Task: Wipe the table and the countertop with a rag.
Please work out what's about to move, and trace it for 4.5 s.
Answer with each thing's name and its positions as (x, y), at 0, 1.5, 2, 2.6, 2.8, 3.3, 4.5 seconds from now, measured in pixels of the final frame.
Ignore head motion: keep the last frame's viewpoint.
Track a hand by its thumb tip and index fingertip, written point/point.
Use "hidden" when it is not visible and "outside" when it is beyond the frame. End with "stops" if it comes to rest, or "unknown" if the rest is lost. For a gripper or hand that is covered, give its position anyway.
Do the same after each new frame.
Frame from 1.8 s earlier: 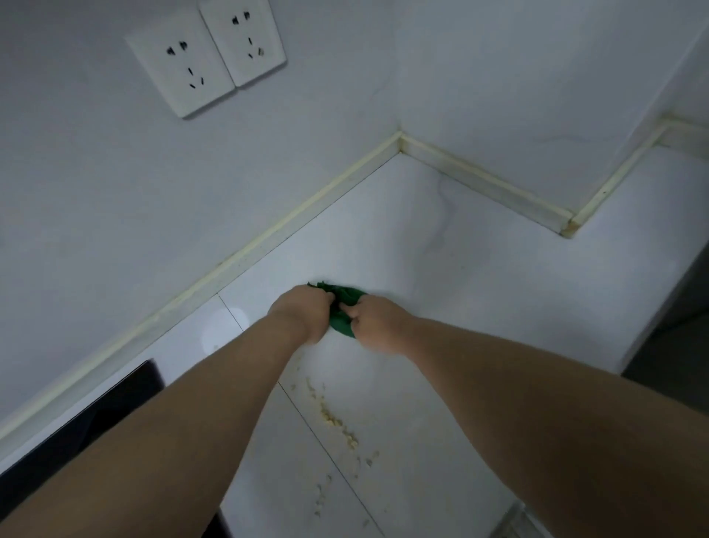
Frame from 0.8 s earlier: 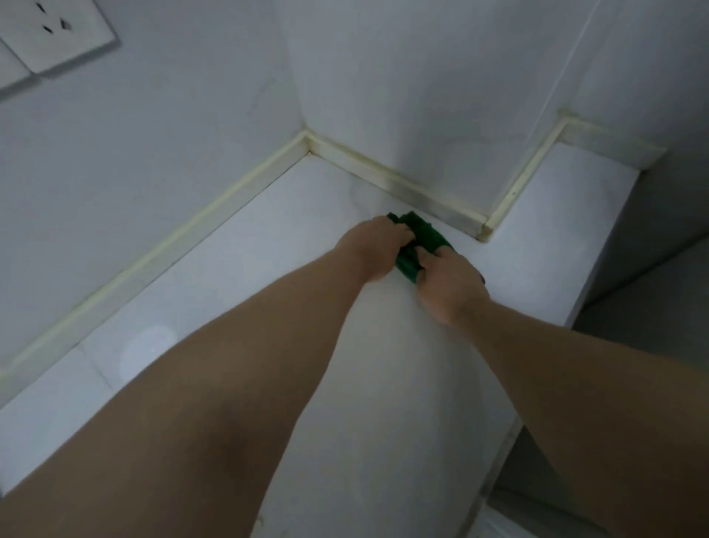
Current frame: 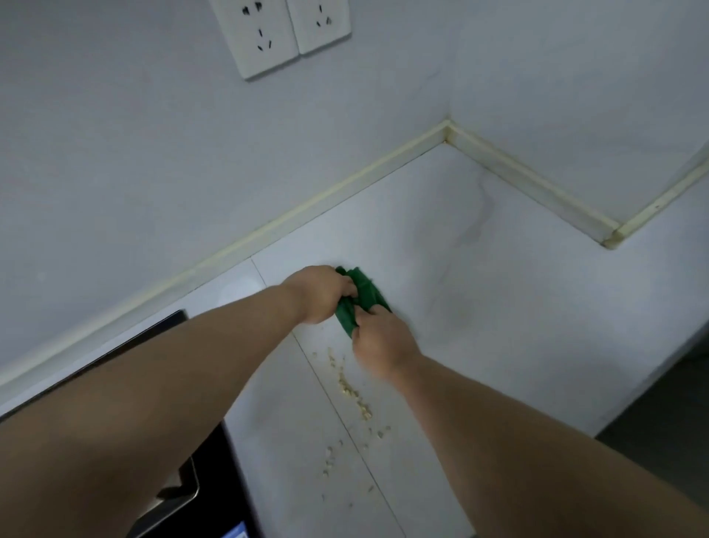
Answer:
green rag: (362, 297) (322, 230) (251, 261) (234, 279) (248, 300) (199, 294) (259, 347)
left hand: (331, 291)/(358, 293) (305, 244)/(308, 246) (228, 283)/(235, 281) (220, 305)/(227, 304) (225, 328)/(235, 326) (183, 315)/(183, 293) (228, 374)/(237, 367)
right hand: (358, 321)/(356, 312) (325, 241)/(326, 240) (260, 260)/(255, 265) (251, 279)/(231, 289) (261, 291)/(240, 307) (222, 298)/(203, 288) (269, 323)/(242, 347)

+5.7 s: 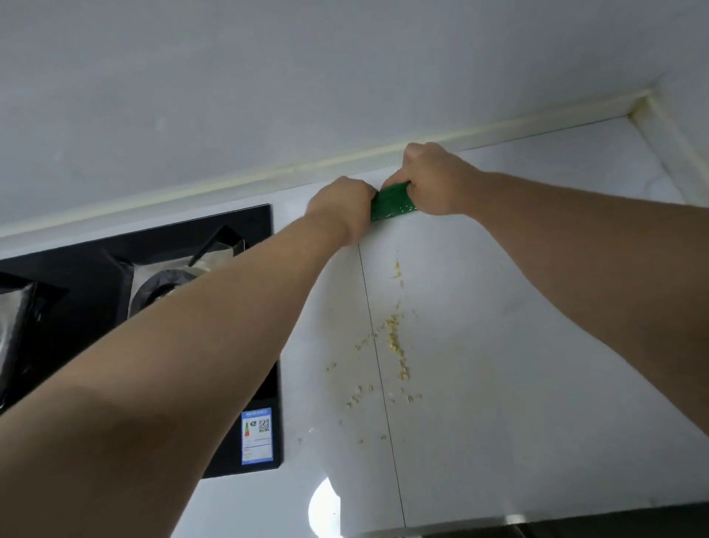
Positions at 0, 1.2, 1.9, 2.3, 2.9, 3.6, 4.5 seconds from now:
green rag: (392, 202) (391, 352) (477, 337) (538, 401) (400, 386) (339, 404) (349, 285)
yellow food crumbs: (394, 338) (383, 387) (385, 390) (377, 388) (365, 386) (318, 378) (326, 376)
left hand: (346, 210)/(364, 213) (363, 344)/(385, 345) (434, 299)/(456, 314) (503, 376)/(508, 385) (382, 353)/(400, 372) (328, 345)/(330, 363) (309, 289)/(328, 286)
right hand: (422, 183)/(380, 195) (412, 350)/(390, 331) (510, 340)/(474, 322) (541, 436)/(533, 395) (382, 415)/(400, 387) (345, 427)/(336, 423) (346, 324)/(341, 287)

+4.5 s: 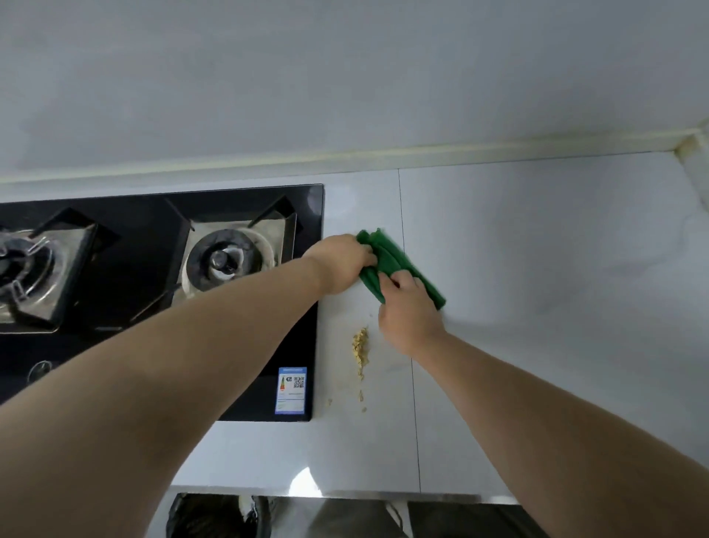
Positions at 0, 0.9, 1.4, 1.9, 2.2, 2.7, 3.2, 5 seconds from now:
green rag: (392, 266) (360, 329) (363, 382) (363, 418) (365, 429) (389, 432) (422, 468) outside
yellow food crumbs: (360, 346) (357, 361) (355, 408) (359, 446) (360, 460) stops
left hand: (356, 264)/(371, 265) (336, 338)/(332, 343) (326, 385)/(322, 398) (314, 433)/(321, 437) (322, 444)/(331, 447) (332, 429)/(358, 422) (362, 428)/(394, 420) outside
right hand: (385, 301)/(383, 268) (379, 338)/(352, 343) (381, 386)/(355, 379) (386, 417)/(354, 419) (389, 436)/(353, 432) (415, 434)/(376, 410) (450, 489)/(414, 457) outside

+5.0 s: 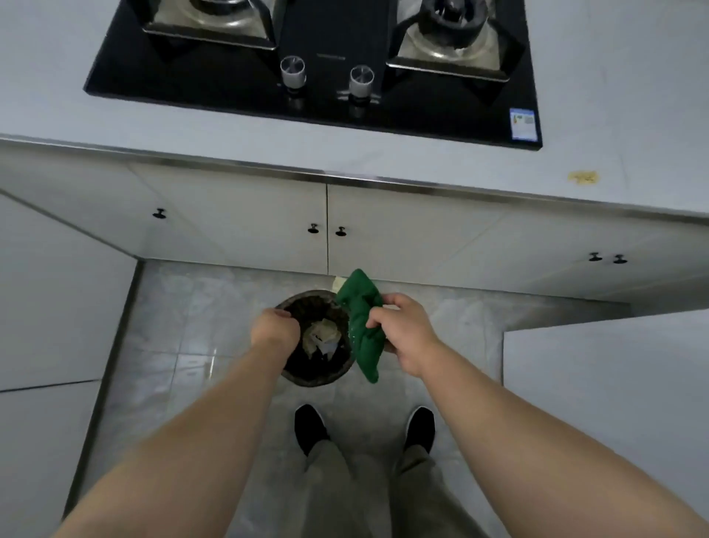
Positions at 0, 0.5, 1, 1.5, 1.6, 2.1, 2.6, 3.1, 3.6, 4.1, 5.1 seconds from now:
green rag: (362, 322) (320, 324) (303, 328) (298, 337) (302, 337) (316, 342) (320, 336) (315, 344) (319, 358) (320, 349) (590, 329)
waste basket with black liner: (316, 337) (316, 337) (309, 337) (307, 335) (307, 335) (307, 335) (307, 335) (307, 335) (307, 335) (316, 332) (520, 339)
right hand: (369, 325)/(368, 304) (319, 331)/(329, 311) (314, 332)/(315, 326) (312, 339)/(312, 337) (312, 338)/(313, 333) (323, 344)/(320, 335) (326, 340)/(323, 332) (323, 340)/(321, 331) (325, 347)/(321, 336) (332, 342)/(327, 329) (608, 302)/(594, 275)

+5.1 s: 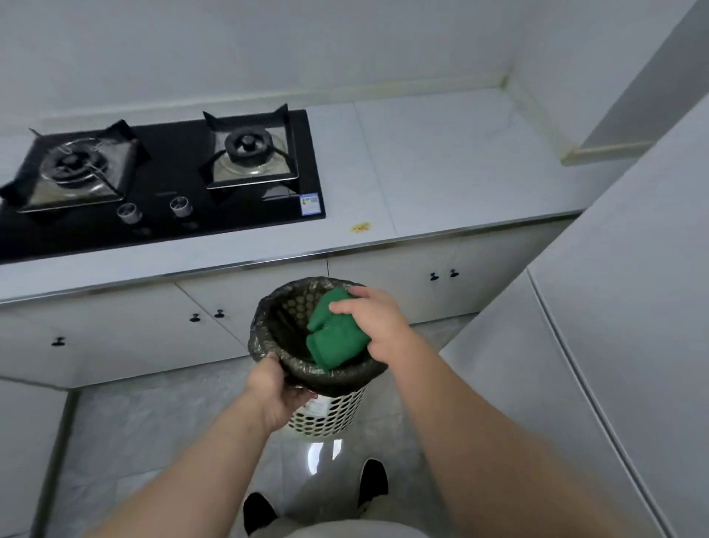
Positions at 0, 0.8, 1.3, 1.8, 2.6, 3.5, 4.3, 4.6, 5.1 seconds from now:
green rag: (336, 331) (393, 247) (415, 157) (374, 186) (356, 286) (374, 272) (353, 293) (365, 316) (356, 332)
waste basket with black liner: (317, 353) (346, 320) (367, 305) (363, 301) (373, 297) (372, 299) (371, 300) (367, 307) (368, 348)
yellow food crumbs: (360, 227) (360, 227) (360, 227) (360, 227) (373, 296) hidden hidden hidden hidden
left hand: (280, 353)/(307, 354) (312, 318)/(334, 321) (318, 329)/(339, 323) (305, 329)/(331, 324) (308, 318)/(332, 317) (310, 317)/(334, 319) (311, 318)/(334, 318) (309, 329)/(334, 332) (306, 367)/(333, 366)
right hand: (325, 309)/(341, 291) (400, 231)/(399, 219) (426, 181)/(422, 156) (373, 194)/(368, 194) (360, 263)/(346, 271) (378, 251)/(358, 263) (357, 275)/(347, 272) (355, 299)/(350, 301) (349, 318)/(345, 316)

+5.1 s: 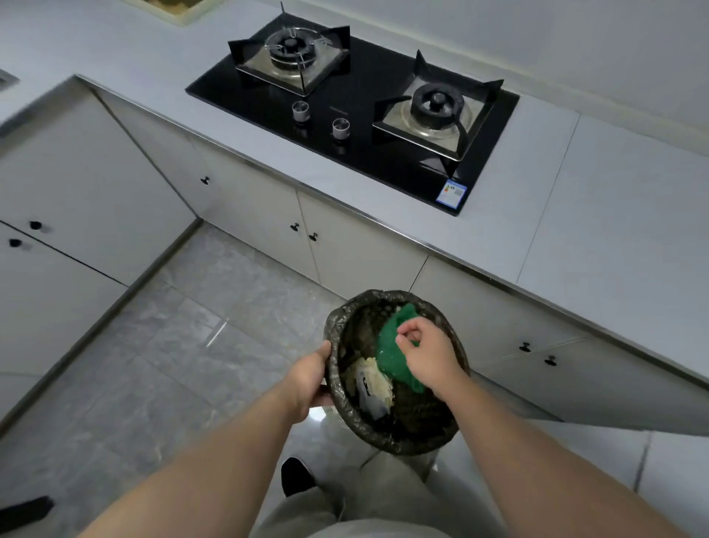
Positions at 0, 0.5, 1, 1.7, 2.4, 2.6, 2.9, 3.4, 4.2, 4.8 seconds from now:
green rag: (397, 348) (389, 380) (400, 384) (397, 378) (405, 385) (410, 378) (425, 368) (471, 373) (504, 311) (560, 296)
waste basket with black liner: (395, 372) (381, 399) (385, 386) (395, 384) (391, 388) stops
left hand: (332, 342)/(355, 361) (322, 363)/(341, 383) (358, 361)/(354, 386) (372, 373)/(365, 382) (363, 383)/(349, 387) (366, 380)/(361, 380) (410, 366)/(417, 337) (506, 333)/(514, 340) (548, 249)/(566, 264) (513, 262)/(538, 247)
right hand: (399, 331)/(398, 327) (397, 357)/(402, 350) (408, 363)/(415, 357) (404, 386)/(405, 377) (412, 395)/(417, 381) (417, 392)/(425, 374) (443, 376)/(444, 363) (492, 375)/(516, 349) (519, 365)/(529, 320) (602, 268)/(626, 276)

